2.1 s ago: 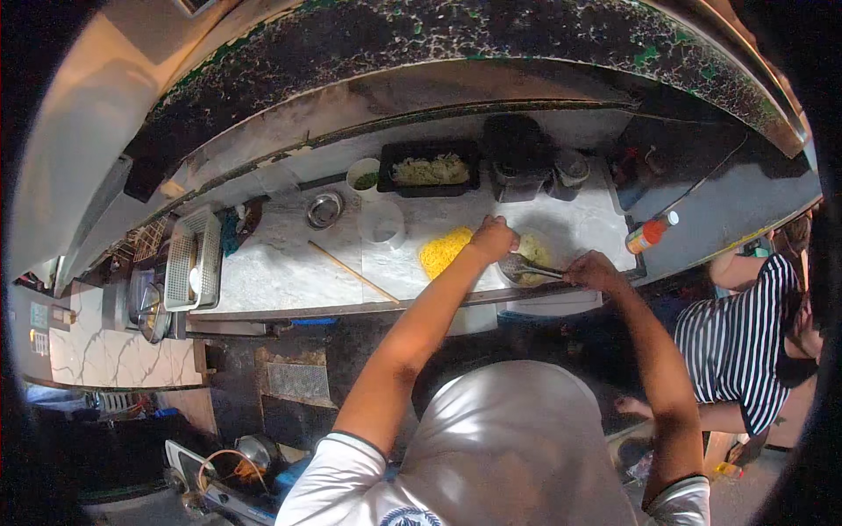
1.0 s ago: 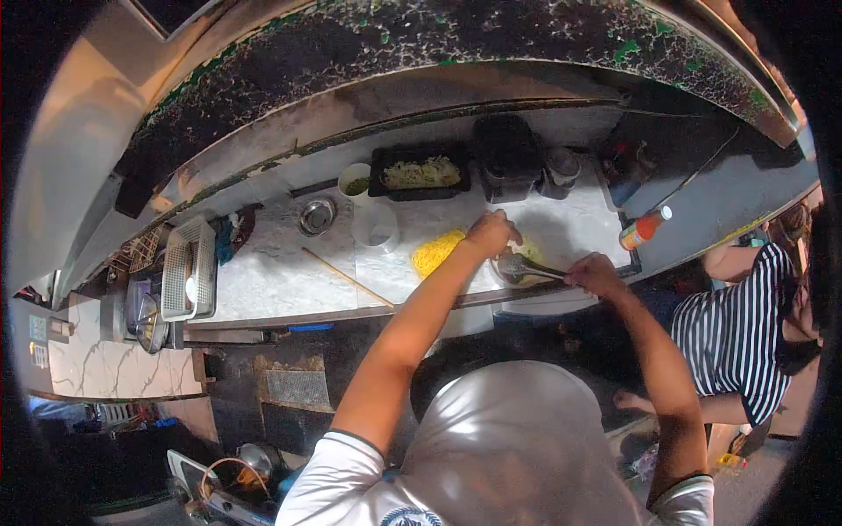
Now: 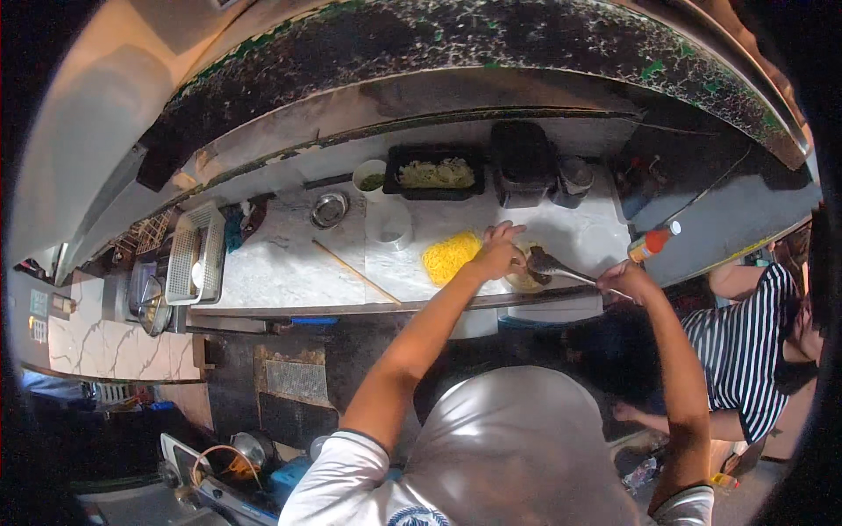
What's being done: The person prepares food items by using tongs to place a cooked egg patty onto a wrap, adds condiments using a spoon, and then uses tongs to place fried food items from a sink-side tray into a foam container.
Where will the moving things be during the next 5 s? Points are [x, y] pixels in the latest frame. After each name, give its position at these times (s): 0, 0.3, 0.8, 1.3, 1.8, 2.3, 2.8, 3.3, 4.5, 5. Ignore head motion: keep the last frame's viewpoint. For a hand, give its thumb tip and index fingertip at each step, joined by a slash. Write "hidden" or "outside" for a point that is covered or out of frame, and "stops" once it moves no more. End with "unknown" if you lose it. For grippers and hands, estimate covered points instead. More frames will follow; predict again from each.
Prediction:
metal tongs: [574, 275] [580, 277] [584, 274] [588, 277] [590, 280] [609, 279] [608, 261] [533, 250] [529, 246] [527, 235]
rectangular container of yellow food: [450, 256] [450, 256] [450, 256] [450, 256] [450, 256] [450, 256] [450, 256] [450, 256] [507, 267] [496, 265]
round clear tub of chopped vegetables: [529, 267] [530, 267] [534, 272] [540, 272] [535, 268] [548, 265] [553, 271] [548, 164] stops
clump of brown meat slices: [538, 267] [546, 268] [547, 264] [551, 265] [554, 267] [574, 267] [569, 244] [499, 250] [506, 265] [492, 259]
left hand: [517, 271]/[523, 264] [515, 264]/[515, 260] [538, 278]/[536, 270] [544, 278]/[541, 269] [528, 254]/[524, 256] [531, 249]/[529, 243] [546, 271]/[543, 260] [474, 276]/[473, 265] [478, 281]/[474, 270] [469, 275]/[463, 265]
right hand: [600, 283]/[600, 284] [605, 283]/[606, 285] [606, 283]/[607, 284] [610, 285]/[610, 286] [611, 291]/[611, 293] [632, 292]/[631, 294] [632, 272]/[630, 275] [562, 252]/[563, 253] [554, 232]/[551, 222] [556, 221]/[551, 209]

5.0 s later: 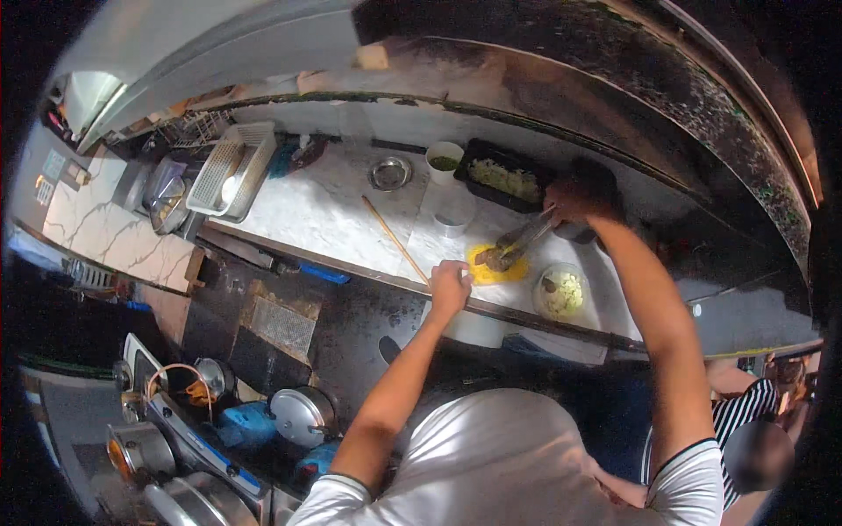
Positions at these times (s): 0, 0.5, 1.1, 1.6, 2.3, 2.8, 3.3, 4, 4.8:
metal tongs: [528, 235] [538, 272] [520, 210] [518, 201] [504, 196] [502, 200] [509, 200] [514, 206] [529, 200]
rectangular container of yellow food: [497, 264] [484, 267] [483, 211] [487, 206] [489, 208] [485, 209] stops
clump of brown meat slices: [493, 259] [480, 261] [480, 261] [481, 201] [470, 201] [469, 202] [471, 202] stops
left hand: [470, 275]/[464, 265] [458, 275]/[456, 265] [461, 233]/[456, 216] [469, 220]/[465, 203] [474, 214]/[463, 198] [477, 209]/[462, 198] [469, 203]/[460, 194] [466, 210]/[458, 201] [472, 207]/[465, 196]
right hand: [557, 221]/[552, 209] [568, 295]/[572, 290] [550, 226]/[559, 227] [546, 210]/[562, 212] [524, 191]/[545, 207] [523, 192]/[540, 208] [534, 201]/[526, 179] [544, 214]/[549, 205] [562, 207]/[566, 203]

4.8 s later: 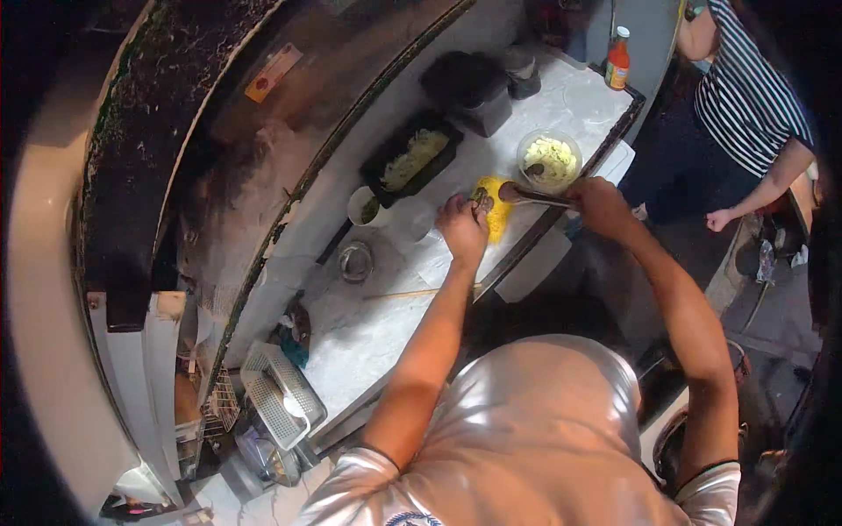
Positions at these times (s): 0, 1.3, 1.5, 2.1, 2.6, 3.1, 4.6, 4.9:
metal tongs: [539, 199] [548, 213] [566, 224] [582, 253] [600, 167] [573, 149] [572, 129] [539, 144]
single brown meat slice: [535, 170] [535, 170] [535, 170] [535, 170] [535, 170] [534, 165] [536, 159] [502, 176]
left hand: [481, 211]/[473, 202] [477, 216]/[471, 201] [483, 221]/[476, 203] [482, 240]/[472, 220] [539, 208]/[533, 209] [541, 181]/[538, 194] [543, 182]/[542, 186] [531, 204]/[530, 209]
right hand: [573, 202]/[576, 197] [591, 223]/[587, 213] [606, 245]/[605, 235] [620, 272]/[622, 267] [641, 179]/[642, 192] [603, 142]/[611, 144] [600, 101]/[606, 109] [572, 118]/[577, 125]

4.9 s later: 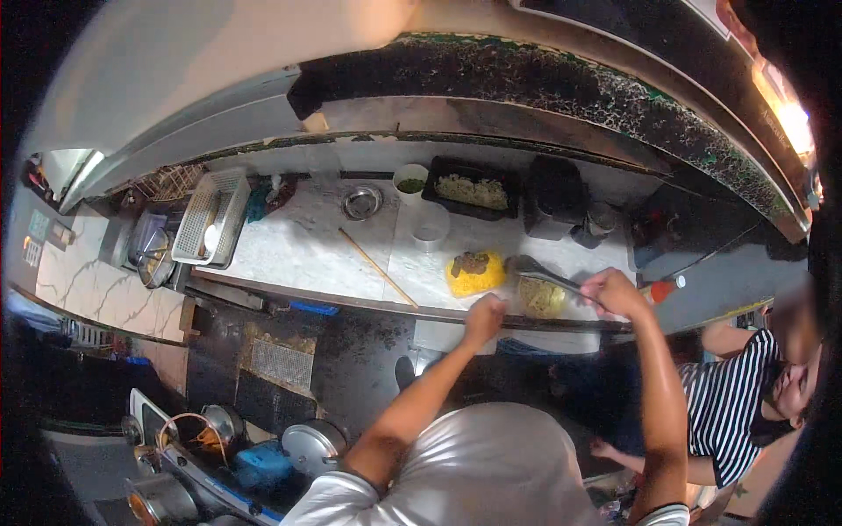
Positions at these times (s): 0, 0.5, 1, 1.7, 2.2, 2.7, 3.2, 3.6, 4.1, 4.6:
metal tongs: [553, 277] [530, 271] [532, 270] [491, 296] [501, 305] [503, 301] [498, 303] [494, 307] [512, 308] [521, 310]
single brown meat slice: [512, 267] [497, 257] stops
left hand: [506, 302]/[501, 304] [461, 294]/[456, 297] [451, 290]/[448, 289] [441, 289]/[437, 283] [437, 282]/[434, 278] stops
right hand: [588, 288]/[586, 295] [547, 273]/[552, 283] [552, 270]/[560, 289] [513, 316]/[523, 314] [517, 328]/[518, 340] [513, 313]/[516, 324] [509, 324]/[510, 331] [505, 327]/[511, 333] [522, 327]/[532, 326] [536, 329]/[541, 326]

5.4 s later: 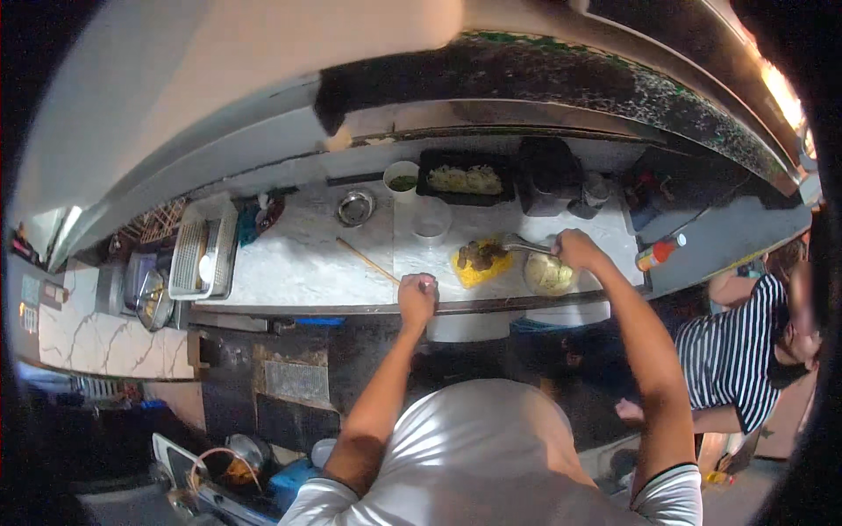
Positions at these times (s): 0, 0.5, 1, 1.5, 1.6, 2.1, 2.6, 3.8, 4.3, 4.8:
metal tongs: [529, 246] [538, 243] [529, 280] [521, 275] [521, 273] [504, 256] [512, 257] [511, 272] [530, 278] [529, 295]
rectangular container of yellow food: [482, 260] [481, 261] [472, 285] stops
clump of brown meat slices: [478, 255] [478, 255] [478, 255] [478, 255] [478, 255] [472, 275] stops
left hand: [432, 280]/[431, 278] [458, 272]/[451, 268] [434, 267]/[433, 265] [438, 296]/[437, 291] [441, 297]/[438, 290] [439, 298]/[431, 291] [455, 294]/[452, 292] stops
right hand: [558, 251]/[563, 247] [559, 241]/[570, 250] [567, 281]/[571, 277] [555, 268]/[558, 259] [551, 259]/[553, 254] [570, 279]/[549, 282] [559, 250]/[554, 244] [539, 261]/[543, 256] [567, 275]/[567, 267] [560, 300]/[559, 293]

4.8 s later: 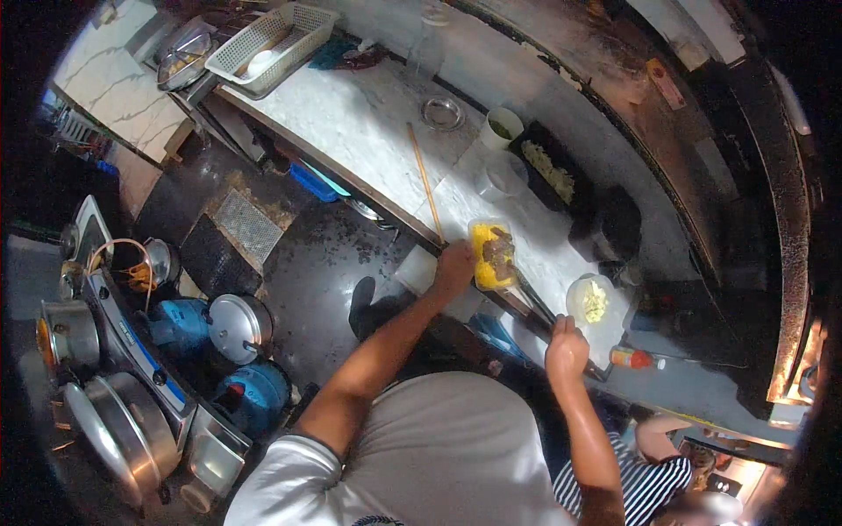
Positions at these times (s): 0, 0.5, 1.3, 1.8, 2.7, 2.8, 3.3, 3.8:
metal tongs: [537, 302] [535, 302] [541, 283] [544, 271] [544, 247] [551, 250] [545, 249] [553, 251]
left hand: [474, 251]/[470, 253] [470, 252]/[468, 253] [471, 247]/[469, 245] [473, 245]/[470, 246] [474, 239]/[473, 237] stops
right hand: [559, 327]/[561, 320] [564, 336]/[567, 322] [577, 292]/[581, 292] [580, 281]/[579, 275] [576, 256]/[582, 253] [583, 261]/[585, 255] [583, 258]/[580, 254] [588, 266]/[589, 262]

